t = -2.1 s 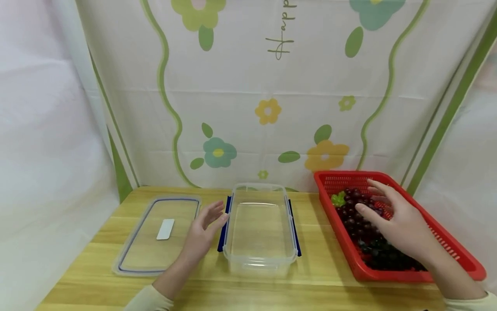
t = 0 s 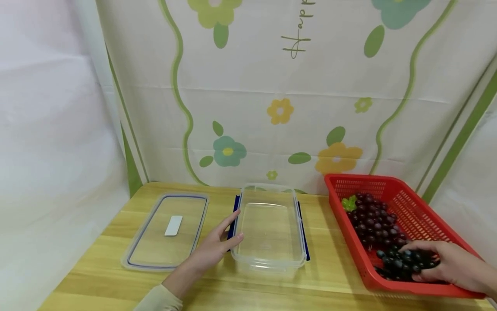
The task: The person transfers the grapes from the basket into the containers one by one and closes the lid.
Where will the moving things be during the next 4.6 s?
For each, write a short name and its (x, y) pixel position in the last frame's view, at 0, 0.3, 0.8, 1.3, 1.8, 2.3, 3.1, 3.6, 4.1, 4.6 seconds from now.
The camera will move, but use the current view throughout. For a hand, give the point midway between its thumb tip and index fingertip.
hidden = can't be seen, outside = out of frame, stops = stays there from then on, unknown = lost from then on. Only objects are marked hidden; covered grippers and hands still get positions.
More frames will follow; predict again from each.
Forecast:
small black grape bunch: (406, 261) (406, 260) (406, 254) (403, 239) (387, 225) (371, 200) (308, 183) (273, 188) (268, 198) (269, 202)
right hand: (412, 266) (414, 262) (415, 255) (412, 235) (393, 221) (376, 198) (312, 180) (275, 184) (268, 194) (267, 199)

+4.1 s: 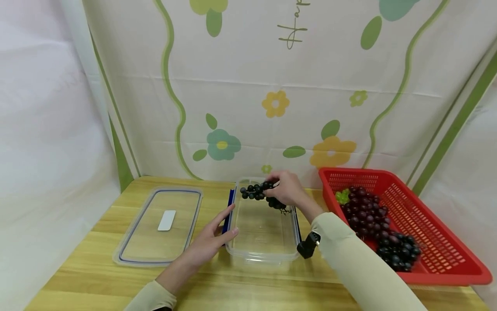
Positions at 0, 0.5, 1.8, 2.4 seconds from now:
small black grape bunch: (263, 193) (264, 197) (265, 196) (263, 207)
right hand: (263, 189) (262, 193) (264, 194) (308, 177)

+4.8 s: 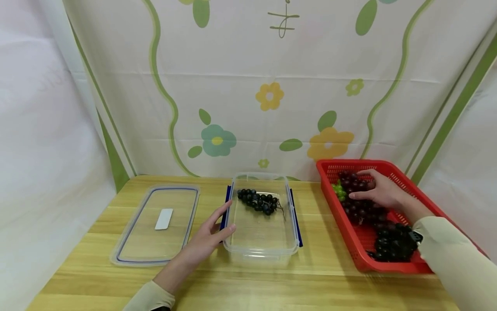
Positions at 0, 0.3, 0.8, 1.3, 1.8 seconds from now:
red grape bunch: (359, 195) (357, 192) (358, 187) (362, 177) (354, 168)
right hand: (355, 185) (351, 186) (356, 181) (363, 174) (357, 163)

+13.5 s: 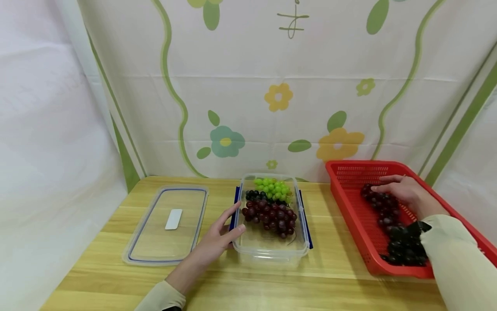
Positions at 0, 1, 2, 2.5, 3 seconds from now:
red grape bunch: (383, 205) (371, 205) (372, 204) (372, 192) (368, 174)

